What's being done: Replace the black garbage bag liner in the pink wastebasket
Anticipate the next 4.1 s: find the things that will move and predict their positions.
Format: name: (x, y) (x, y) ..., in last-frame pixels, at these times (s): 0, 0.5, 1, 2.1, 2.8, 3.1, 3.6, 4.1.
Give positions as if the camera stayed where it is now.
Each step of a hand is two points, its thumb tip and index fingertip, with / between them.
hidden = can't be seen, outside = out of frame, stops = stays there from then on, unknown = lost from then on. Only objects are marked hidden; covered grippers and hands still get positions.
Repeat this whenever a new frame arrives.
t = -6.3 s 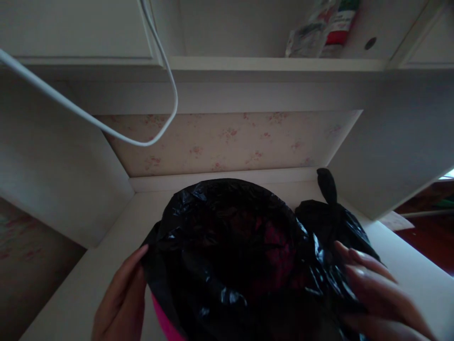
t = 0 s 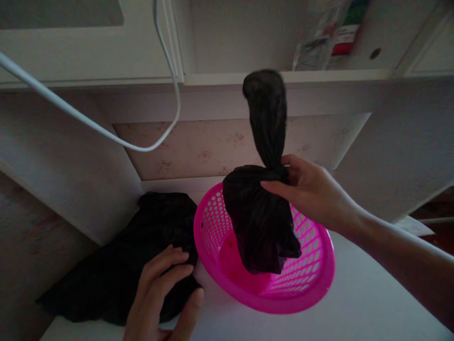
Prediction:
black garbage bag containing trash: (261, 210) (253, 241) (253, 238) (253, 231) (252, 231) (249, 219) (254, 221) (251, 213)
left hand: (186, 283)/(189, 268) (252, 232)/(255, 228) (234, 216)/(238, 222) (222, 209)/(223, 211) (215, 206)/(218, 210) (185, 179)/(188, 175) (170, 188)/(169, 182) (227, 283)/(257, 263)
right hand: (261, 182)/(264, 172) (260, 231)/(242, 223) (262, 212)/(256, 218) (279, 199)/(272, 196) (276, 194)/(270, 198) (303, 183)/(296, 177) (326, 179)/(325, 170) (300, 247)/(278, 244)

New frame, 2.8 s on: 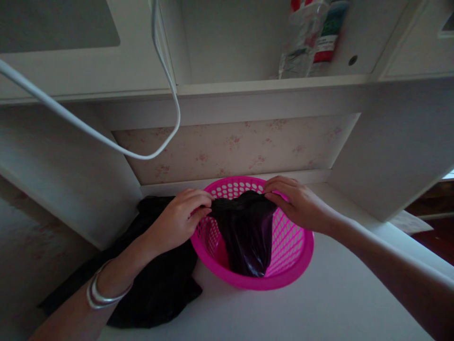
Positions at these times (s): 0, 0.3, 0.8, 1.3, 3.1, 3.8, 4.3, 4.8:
black garbage bag containing trash: (246, 229) (243, 218) (247, 220) (241, 211) (263, 258) (252, 245) (249, 240) (251, 239)
left hand: (210, 206)/(213, 210) (180, 182)/(183, 178) (166, 190)/(165, 185) (217, 275)/(242, 254) (194, 304)/(187, 309) unknown
right hand: (267, 193)/(263, 197) (291, 182)/(286, 176) (312, 178)/(312, 169) (287, 240)/(264, 237) unknown

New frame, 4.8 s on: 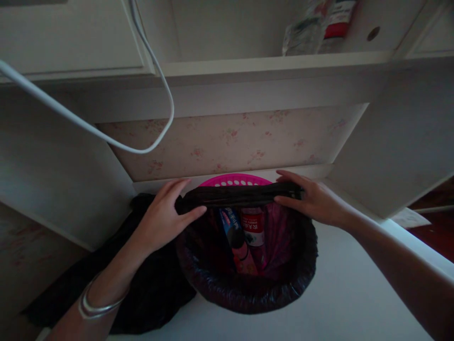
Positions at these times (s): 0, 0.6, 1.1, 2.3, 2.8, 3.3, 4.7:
pink plastic wastebasket: (246, 242) (246, 242) (245, 243) hidden (247, 252) (243, 242) (232, 220)
black garbage bag containing trash: (246, 248) (246, 239) (245, 241) hidden (247, 246) (243, 235) (231, 217)
left hand: (200, 202)/(192, 184) (199, 175)/(198, 174) (204, 184)/(199, 184) unknown
right hand: (276, 196)/(276, 177) (267, 171)/(267, 166) (275, 174)/(272, 168) unknown

